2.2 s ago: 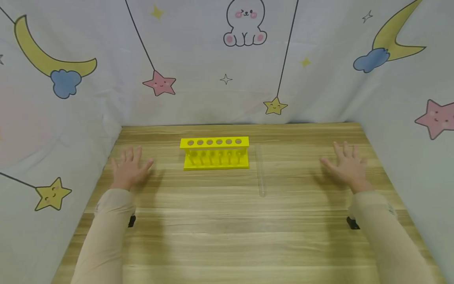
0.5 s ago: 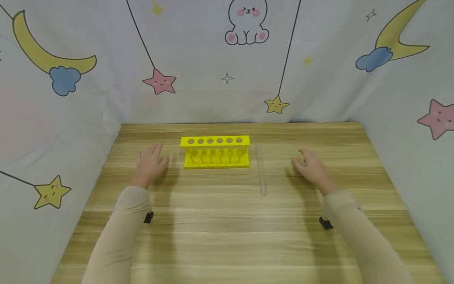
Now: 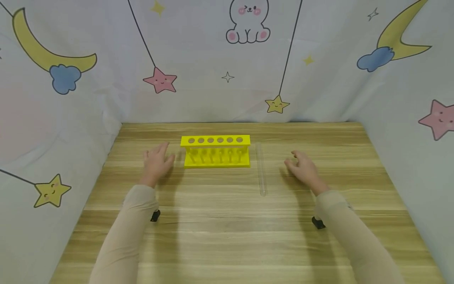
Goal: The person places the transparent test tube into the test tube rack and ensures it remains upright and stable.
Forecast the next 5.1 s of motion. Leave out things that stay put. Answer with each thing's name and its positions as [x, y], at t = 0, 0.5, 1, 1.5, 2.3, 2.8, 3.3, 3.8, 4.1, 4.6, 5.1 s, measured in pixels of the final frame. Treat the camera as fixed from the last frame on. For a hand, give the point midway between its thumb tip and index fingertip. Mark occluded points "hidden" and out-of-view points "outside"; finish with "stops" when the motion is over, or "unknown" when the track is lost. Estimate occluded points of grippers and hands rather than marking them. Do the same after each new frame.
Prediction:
right hand: [283, 156] [276, 157] [272, 157] [268, 157] [262, 155] [261, 154] [259, 153] [258, 153] stops

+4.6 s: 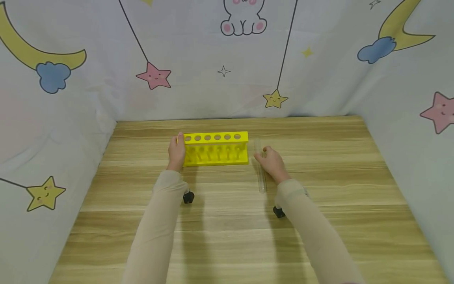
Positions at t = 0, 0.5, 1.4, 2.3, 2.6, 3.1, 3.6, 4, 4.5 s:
transparent test tube: [260, 166] [260, 166] [262, 166] [263, 166] [264, 166] [266, 165] [266, 163] [267, 159] [266, 155]

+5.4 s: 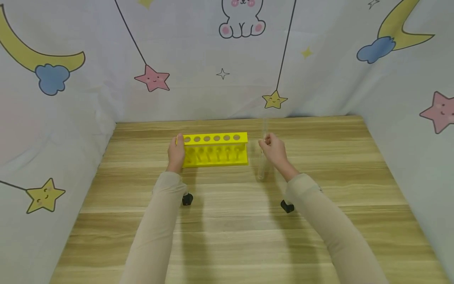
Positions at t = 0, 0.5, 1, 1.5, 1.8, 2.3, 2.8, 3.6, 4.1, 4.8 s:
transparent test tube: [264, 151] [264, 146] [264, 143] [264, 140] [264, 139] [266, 135] [266, 131] [264, 124] [262, 119] [259, 112]
right hand: [257, 141] [256, 138] [256, 137] [257, 136] [257, 135] [258, 131] [258, 127] [257, 121] [255, 116] [252, 110]

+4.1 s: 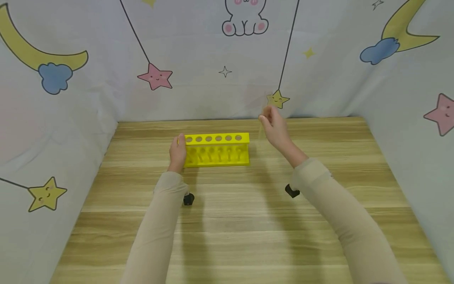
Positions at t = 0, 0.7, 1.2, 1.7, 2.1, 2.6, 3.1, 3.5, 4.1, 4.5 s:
transparent test tube: [265, 119] [262, 112] [258, 109] [251, 106] [247, 106] [243, 109] [242, 111] [241, 112] [240, 116] [240, 119]
right hand: [257, 116] [254, 110] [250, 106] [244, 104] [240, 105] [235, 106] [234, 108] [234, 108] [233, 112] [232, 114]

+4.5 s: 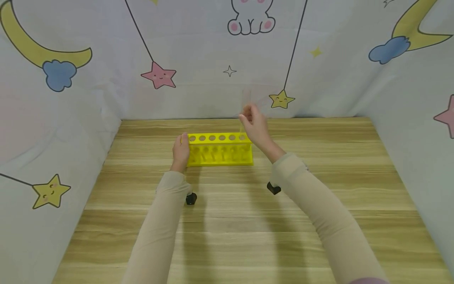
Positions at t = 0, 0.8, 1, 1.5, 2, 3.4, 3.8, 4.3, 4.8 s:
transparent test tube: [244, 119] [243, 123] [243, 124] [242, 126] [243, 128] [242, 133] stops
right hand: [237, 114] [235, 118] [235, 119] [236, 120] [236, 122] [236, 128] stops

